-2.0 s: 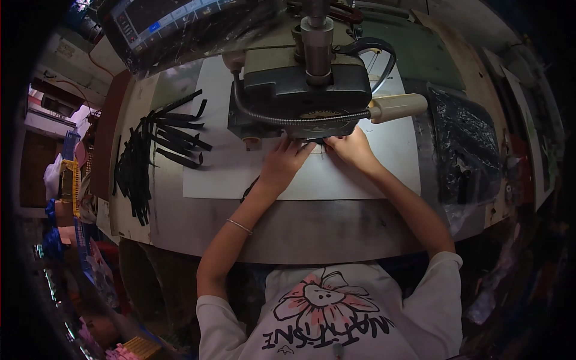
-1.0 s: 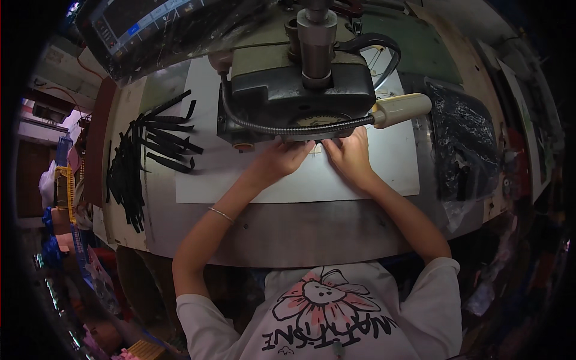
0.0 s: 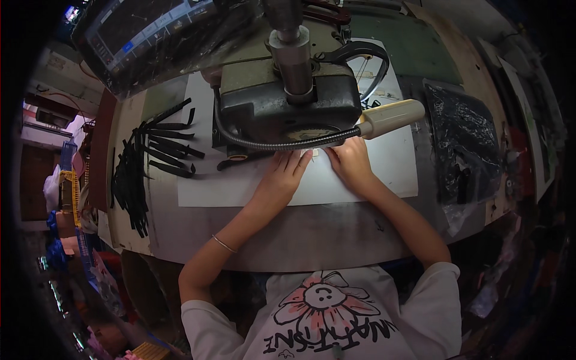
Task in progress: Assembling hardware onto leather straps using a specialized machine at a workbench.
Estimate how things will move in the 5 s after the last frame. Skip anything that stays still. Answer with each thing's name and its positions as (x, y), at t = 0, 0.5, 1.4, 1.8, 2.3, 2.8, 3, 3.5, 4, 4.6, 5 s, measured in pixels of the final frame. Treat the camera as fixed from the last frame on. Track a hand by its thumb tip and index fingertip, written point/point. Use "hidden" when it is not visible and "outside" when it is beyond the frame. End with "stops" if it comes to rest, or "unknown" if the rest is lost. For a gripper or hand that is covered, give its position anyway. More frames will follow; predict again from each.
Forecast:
black leather strap with metal end fittings: (268, 155) (270, 155) (272, 152) (272, 152) (275, 151) (270, 153) (279, 151) (281, 150) (308, 174) (302, 177) (308, 177)
left hand: (292, 174)/(309, 151) (291, 175)/(310, 152) (291, 176)/(310, 156) (290, 170)/(306, 157) (229, 165)/(224, 153) (220, 171)/(216, 158) (225, 169)/(221, 156) (217, 161)/(224, 161) (244, 183)/(245, 179) (244, 195)/(243, 183) (249, 195)/(248, 182)
right hand: (325, 149)/(327, 141) (326, 151)/(329, 143) (332, 151)/(334, 141) (331, 151)/(334, 145) (336, 151)/(337, 149) (328, 154)/(338, 147) (339, 150)/(348, 149) (340, 146)/(345, 142) (370, 171)/(372, 168) (366, 174)/(366, 166) (372, 173)/(372, 167)

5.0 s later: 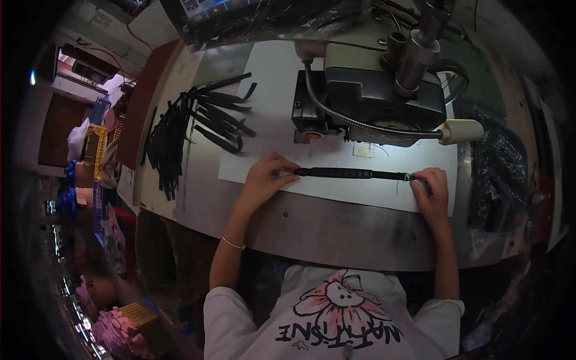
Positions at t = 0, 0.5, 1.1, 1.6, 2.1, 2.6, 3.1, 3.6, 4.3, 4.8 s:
black leather strap with metal end fittings: (352, 174) (351, 173) (354, 173) (356, 172) (354, 172) (360, 173) (349, 210) (345, 209) stops
black leather strap: (216, 139) (216, 139) (216, 139) (216, 139) (216, 139) (216, 139) (216, 139) (215, 135) (262, 160) (265, 160)
left hand: (294, 179)/(295, 166) (290, 169)/(293, 161) (291, 170)/(290, 163) (287, 176)/(287, 168) (288, 176)/(288, 166) (292, 176)/(292, 167) (295, 208)/(293, 198) (235, 149)/(233, 142) (283, 169)/(283, 159) (378, 174)/(380, 172)
right hand: (415, 182)/(416, 177) (415, 180)/(415, 176) (416, 181)/(417, 177) (415, 182)/(416, 177) (421, 182)/(420, 173) (411, 184)/(413, 176) (411, 234)/(422, 222) (440, 247)/(446, 236) (415, 120)/(416, 118) (395, 156)/(383, 165)

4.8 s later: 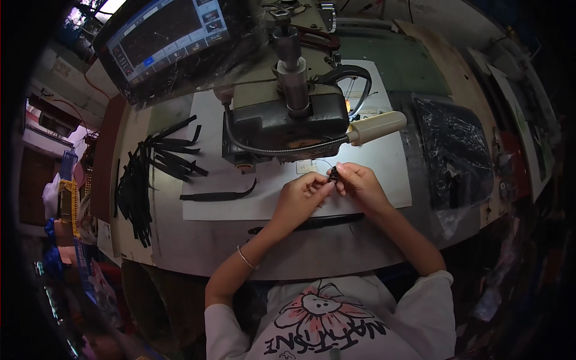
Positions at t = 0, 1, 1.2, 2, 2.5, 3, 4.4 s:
black leather strap: (219, 196) (227, 198) (237, 198) (273, 198) (279, 197) (276, 195) (271, 191)
left hand: (326, 187)/(327, 184) (239, 202)/(234, 193) (243, 202)/(240, 195) (288, 203)/(289, 196) (292, 203)/(293, 196) (294, 199)/(298, 193) (314, 187)/(309, 184)
right hand: (337, 166)/(328, 177) (269, 198)/(270, 194) (280, 203)/(281, 201) (313, 215)/(312, 211) (322, 215)/(320, 212) (317, 208)/(318, 202) (335, 179)/(334, 181)

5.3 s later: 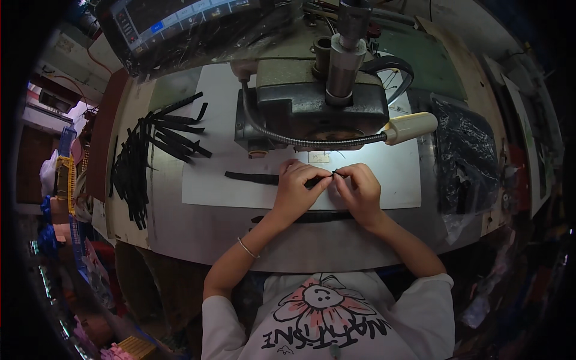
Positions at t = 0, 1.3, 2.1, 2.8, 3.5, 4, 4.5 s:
black leather strap: (278, 180) (275, 179) (277, 150) (277, 151) (276, 154) stops
small dark metal buckle: (334, 174) (328, 179) (330, 150) (327, 150) hidden hidden hidden
left hand: (328, 180)/(324, 176) (323, 188)/(321, 177) (304, 159)/(311, 149) (307, 161)/(317, 150) (305, 163)/(316, 151) (310, 169)/(325, 153) (302, 171)/(326, 154)
right hand: (337, 178)/(341, 173) (333, 181)/(334, 176) (330, 145)/(329, 141) (331, 150)/(338, 144) (332, 155)/(332, 148) (335, 154)/(341, 150) (346, 149)/(344, 142)

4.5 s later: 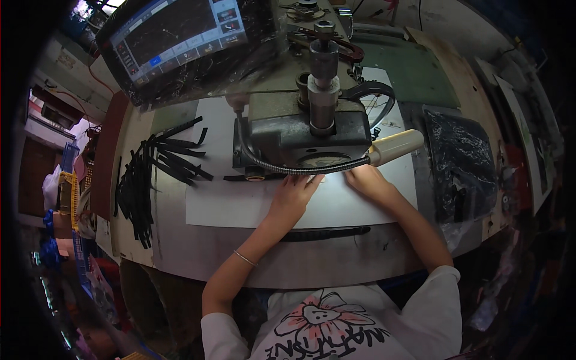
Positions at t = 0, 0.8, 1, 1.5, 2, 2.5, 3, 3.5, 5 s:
black leather strap: (275, 176) (276, 172) (276, 174) (277, 173) (277, 173) (290, 185) (245, 203) (265, 208) (269, 209)
small dark metal buckle: hidden hidden hidden hidden hidden (317, 211) hidden hidden (219, 203)
left hand: (301, 190)/(324, 172) (302, 190)/(313, 169) (303, 193)/(313, 171) (305, 194)/(313, 173) (316, 211)/(324, 196) (312, 200)/(325, 208) (220, 219)/(223, 229) (217, 191)/(207, 193) (309, 202)/(328, 190)
right hand: (343, 167)/(341, 160) (334, 181)/(330, 167) (334, 183)/(329, 169) (335, 181)/(332, 169) (336, 174)/(339, 167) (327, 211)/(332, 204) (269, 186)/(265, 178) (361, 158)/(363, 153) (336, 190)/(328, 194)

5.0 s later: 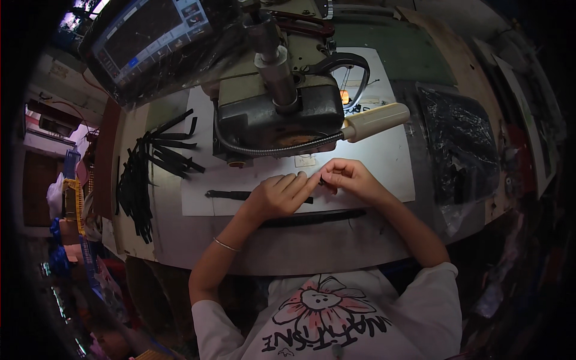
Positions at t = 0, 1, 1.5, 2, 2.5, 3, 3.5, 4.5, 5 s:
black leather strap: (258, 196) (258, 196) (269, 189) (273, 188) (272, 189) (273, 190) (269, 188) (263, 173) (262, 174)
small dark metal buckle: (209, 193) (209, 194) (221, 200) (223, 198) (222, 198) (223, 199) (222, 197) (223, 192) (225, 193)
small dark metal buckle: (322, 180) (321, 180) (333, 168) (331, 169) (327, 172) (324, 174) (323, 179) (318, 153) (316, 154)
left hand: (299, 186)/(317, 174) (303, 193)/(297, 187) (316, 174)/(311, 170) (322, 178)/(317, 176) (320, 178)/(317, 175) (320, 180)/(315, 177) (319, 188)/(314, 175) (290, 168)/(300, 156) (291, 167)/(302, 154)
right hand: (326, 173)/(319, 178) (326, 179)/(325, 180) (335, 172)/(341, 171) (332, 174)/(339, 174) (329, 179)/(336, 178) (327, 179)/(332, 178) (329, 180)/(325, 178) (317, 148)/(320, 143) (320, 152)/(325, 143)

